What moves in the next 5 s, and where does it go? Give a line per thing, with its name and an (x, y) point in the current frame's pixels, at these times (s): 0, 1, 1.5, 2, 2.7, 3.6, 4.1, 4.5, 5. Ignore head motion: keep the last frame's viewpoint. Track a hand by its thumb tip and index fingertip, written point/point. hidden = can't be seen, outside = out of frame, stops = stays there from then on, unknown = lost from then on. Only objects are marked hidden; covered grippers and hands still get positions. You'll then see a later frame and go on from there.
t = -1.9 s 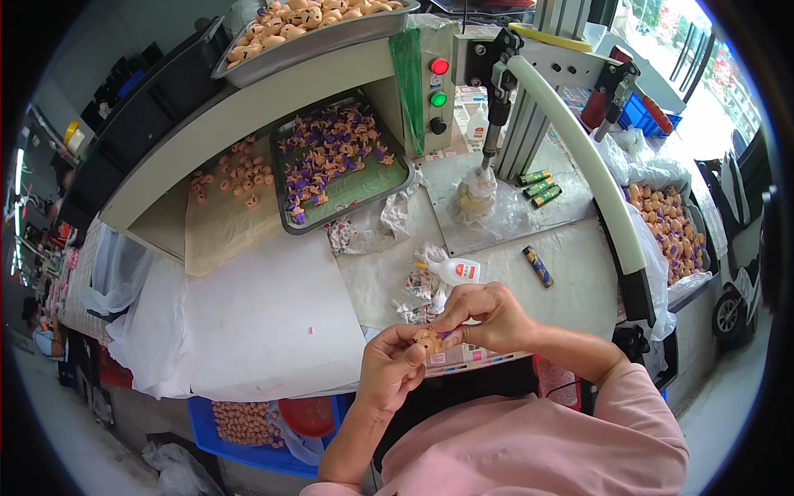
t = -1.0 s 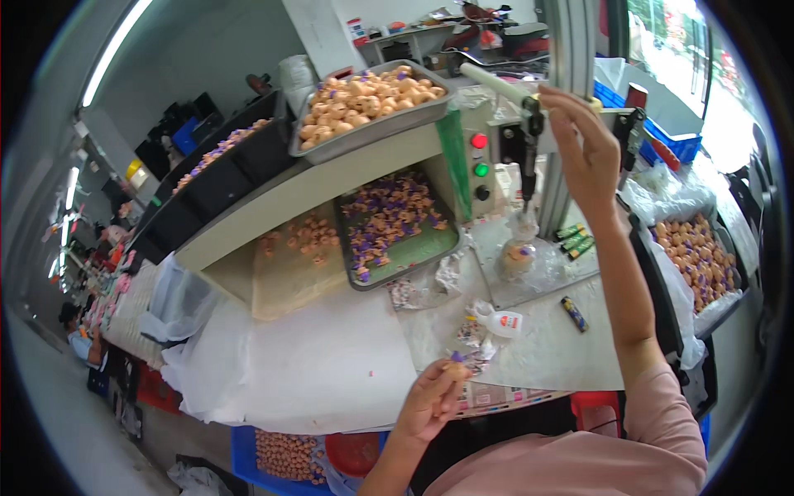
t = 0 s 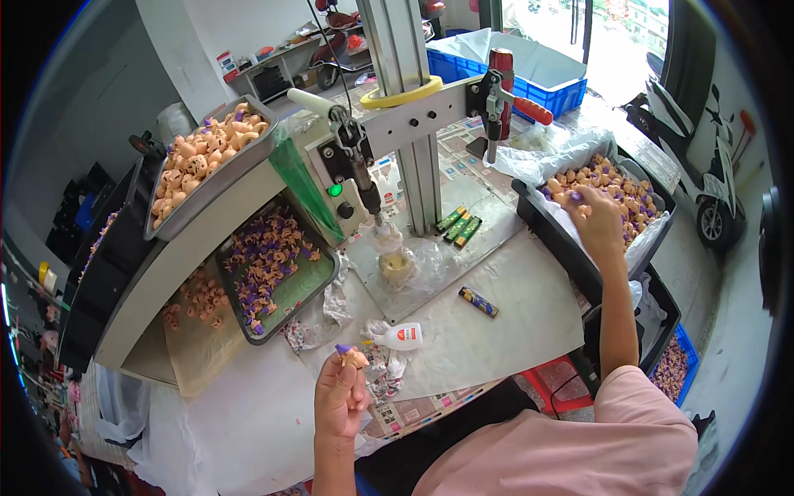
white press lever handle: (313, 103) (321, 99) (433, 233) (430, 215) stops
white glue bottle with yellow tip: (401, 336) (401, 336) (401, 336) (400, 334) (436, 367) (428, 374) (429, 380) (427, 380) (428, 371)
small peach and purple doll: (352, 356) (398, 260) hidden hidden hidden hidden hidden hidden hidden
peach doll head: hidden hidden hidden (343, 375) (359, 390) (365, 390) stops
left hand: (346, 364)/(351, 351) (403, 267)/(387, 261) (371, 285)/(366, 275) (329, 376)/(340, 359) (364, 401)/(353, 379) (368, 400)/(359, 381) (377, 402)/(362, 385) unknown
right hand: (572, 204)/(576, 196) (342, 137)/(351, 86) (415, 282)/(404, 253) (395, 349)/(394, 320) (396, 394)/(402, 366) (396, 395)/(398, 373) (397, 401)/(402, 376) (398, 399)/(404, 376) (402, 390)/(404, 368)

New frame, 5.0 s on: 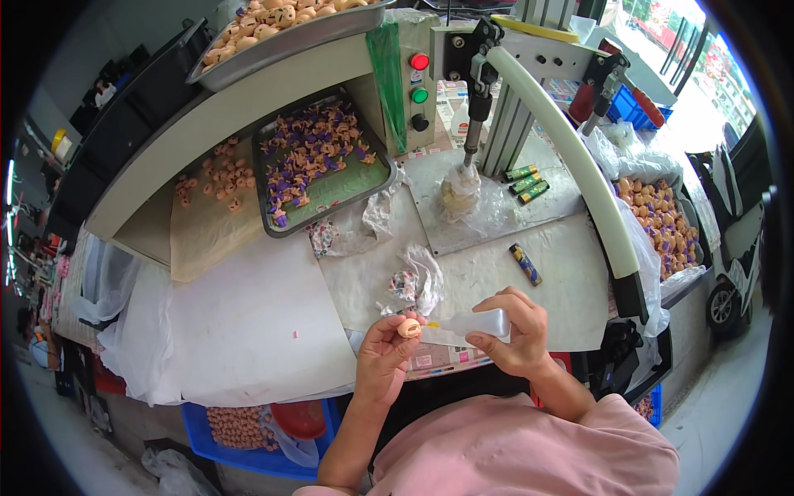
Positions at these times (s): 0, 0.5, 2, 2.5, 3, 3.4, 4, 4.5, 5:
white press lever handle: (579, 151) (579, 151) (579, 151) (579, 151) (579, 151) outside outside outside outside
white glue bottle with yellow tip: (479, 324) (443, 293) (440, 277) stops
small peach and purple doll: hidden hidden hidden hidden hidden (473, 190) (502, 193) hidden hidden
peach doll head: (409, 327) (342, 338) (400, 337) (421, 338) (404, 326) (413, 326) (415, 259) (468, 190) (473, 193)
purple doll body: hidden hidden (406, 322) (423, 323) (410, 312) (412, 311) (407, 244) (461, 184) hidden
left hand: (414, 344)/(403, 320) (351, 354)/(332, 331) (396, 350)/(393, 321) (425, 348)/(415, 323) (401, 334)/(397, 317) (408, 337)/(401, 319) (413, 262)/(414, 247) (475, 193)/(462, 181) (475, 200)/(462, 186)
right hand: (467, 337)/(480, 312) (436, 301)/(443, 282) (413, 327)/(404, 315) (434, 325)/(426, 313) (464, 244)/(446, 221) outside (503, 202)/(506, 184) (654, 188)/(661, 172) outside

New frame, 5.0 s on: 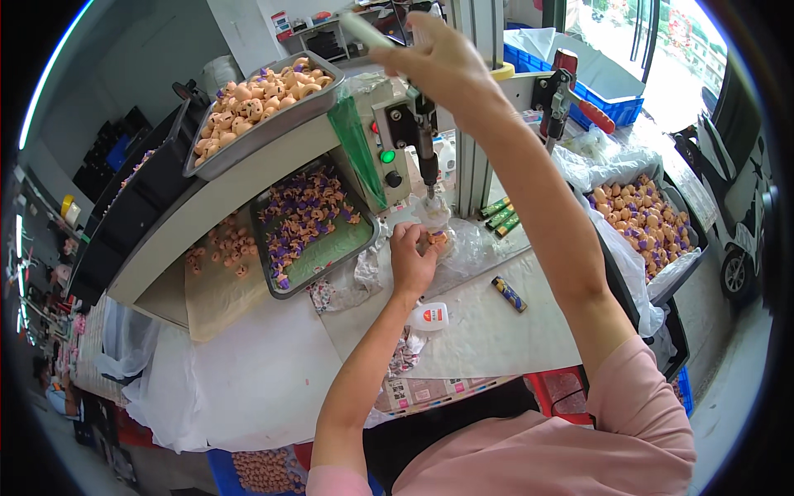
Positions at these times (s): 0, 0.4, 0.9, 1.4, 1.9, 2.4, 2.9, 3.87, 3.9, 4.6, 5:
white press lever handle: (371, 35) (494, 197) (500, 192) stops
white glue bottle with yellow tip: (428, 316) (428, 316) (428, 316) (428, 316) (428, 315) (450, 331) (475, 367) stops
peach doll head: hidden hidden hidden hidden hidden (338, 356) (393, 361) (400, 362) (400, 362) (406, 359) (407, 361)
peach doll head: hidden hidden hidden hidden hidden (341, 376) (357, 375) (387, 372) stops
peach doll head: hidden hidden hidden hidden hidden (335, 391) (382, 389) hidden hidden hidden hidden
left hand: (440, 246)/(426, 236) (388, 261)/(381, 240) (240, 265)/(208, 250) (233, 251)/(226, 242) (222, 271)/(226, 268) (327, 364)/(336, 348) (382, 369)/(385, 352) (399, 372)/(394, 354) (400, 372)/(393, 354) (407, 372)/(397, 354) (409, 374)/(398, 355)
right hand: (398, 33)/(410, 22) (466, 245)/(469, 176) (466, 318)/(455, 304) (427, 340)/(416, 326) (426, 321)/(420, 301) (422, 346)/(428, 322) (435, 377)/(446, 349) (435, 378)/(449, 353) (436, 378)/(449, 354) (440, 375)/(451, 353) (446, 375)/(459, 353)

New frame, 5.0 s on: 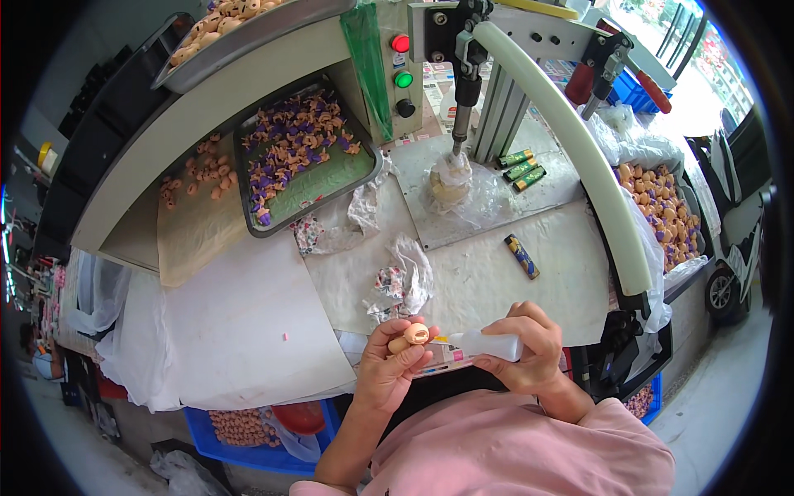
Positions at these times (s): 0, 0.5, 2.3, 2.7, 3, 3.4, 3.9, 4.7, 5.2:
white press lever handle: (581, 144) (581, 144) (581, 144) (581, 144) (621, 69) outside outside outside (635, 128)
white glue bottle with yellow tip: (489, 345) (445, 299) (436, 279) stops
peach doll head: hidden hidden hidden hidden hidden (430, 179) (494, 185) hidden hidden
purple doll body: hidden hidden hidden hidden hidden (432, 168) (489, 177) hidden hidden
peach doll head: (417, 332) (385, 340) (345, 350) (358, 353) (351, 338) (347, 348) (362, 286) (464, 181) hidden
purple doll body: hidden hidden (344, 343) (362, 344) (353, 322) (346, 331) (347, 273) hidden hidden
peach doll head: (398, 345) (370, 355) (326, 362) (335, 361) hidden hidden hidden hidden hidden
left hand: (418, 350)/(406, 324) (385, 356)/(373, 330) (334, 359)/(337, 336) (349, 359)/(351, 341) (337, 346)/(343, 333) (333, 355)/(342, 335) (351, 290)/(356, 268) (467, 181)/(451, 175) (449, 188)/(439, 171)
right hand: (471, 361)/(490, 333) (436, 316)/(453, 293) (357, 356)/(338, 336) (371, 352)/(348, 336) (496, 74)/(473, 16) outside (492, 198)/(496, 174) (579, 87)/(577, 56) (733, 157)/(643, 131)

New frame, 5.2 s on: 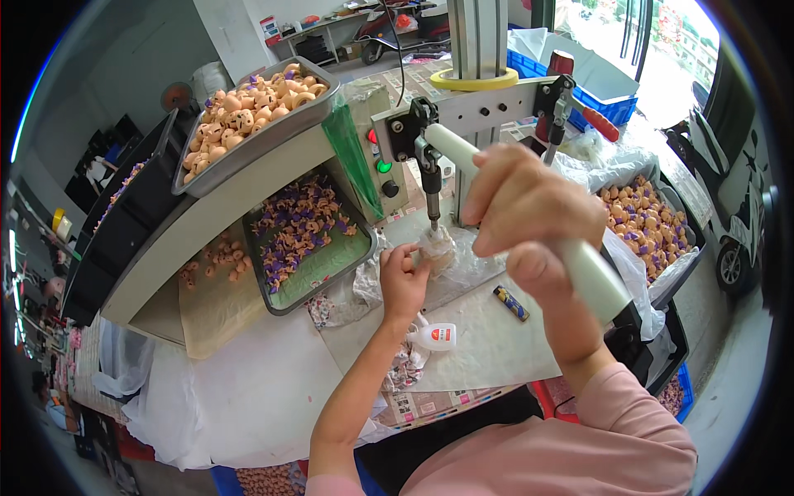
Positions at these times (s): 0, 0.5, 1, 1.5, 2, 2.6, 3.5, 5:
white press lever handle: (527, 208) (511, 211) stops
white glue bottle with yellow tip: (437, 336) (434, 335) (461, 351) (454, 368) (459, 365) (464, 369) (430, 338) (430, 331)
peach doll head: hidden (379, 344) (383, 369) (390, 370) (391, 370) (395, 369) (351, 386) (376, 390)
left hand: (428, 259)/(417, 247) (377, 347)/(381, 329) (377, 381)/(383, 359) (380, 378)/(389, 360) (383, 379)/(389, 360) (395, 382)/(388, 358) (349, 400)/(348, 375) (366, 398)/(373, 379)
right hand: (520, 259)/(490, 241) (430, 349)/(431, 320) (429, 375)/(434, 343) (419, 391)/(427, 358) (426, 380)/(431, 356) (430, 383)/(438, 358) (411, 350)/(417, 333) (375, 383)/(372, 374)

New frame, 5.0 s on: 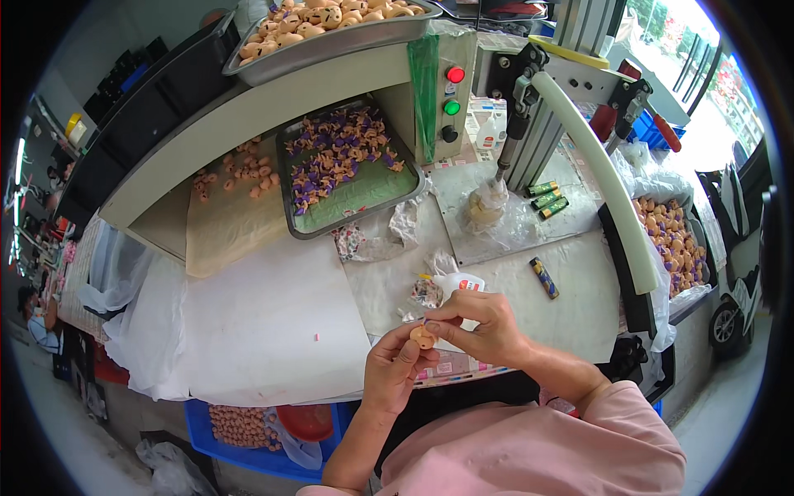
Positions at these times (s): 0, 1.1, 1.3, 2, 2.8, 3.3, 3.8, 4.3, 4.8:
white press lever handle: (608, 174) (608, 174) (619, 39) (504, 15) (504, 15) (522, 17) (615, 189) (609, 182) (609, 182)
white glue bottle with yellow tip: (462, 285) (462, 285) (462, 285) (462, 285) (462, 285) (462, 285) (462, 285) (468, 297) (515, 330)
peach doll head: hidden hidden (523, 206) (502, 208) hidden hidden hidden hidden hidden
peach doll head: (422, 337) (422, 331) (421, 326) (440, 295) (508, 210) (516, 209) hidden hidden hidden
purple doll body: (426, 322) (424, 315) (416, 311) (430, 278) (498, 207) (507, 205) hidden hidden hidden
peach doll head: hidden hidden hidden hidden hidden hidden (471, 246) (449, 308) (448, 326)
left hand: (411, 344)/(419, 324) (414, 335)/(420, 325) (408, 334)/(414, 314) (431, 302)/(438, 286) (509, 213)/(498, 202) (513, 214)/(504, 205) (479, 230)/(472, 215) (442, 313)/(448, 294) (435, 330)/(445, 314)
right hand: (433, 326)/(431, 315) (460, 285)/(451, 274) (592, 72)/(583, 40) (505, 220)/(509, 200) (649, 213)/(654, 197) (554, 27)/(568, 7) (630, 224)/(645, 183) (492, 306)/(499, 282) (517, 344)/(530, 314)

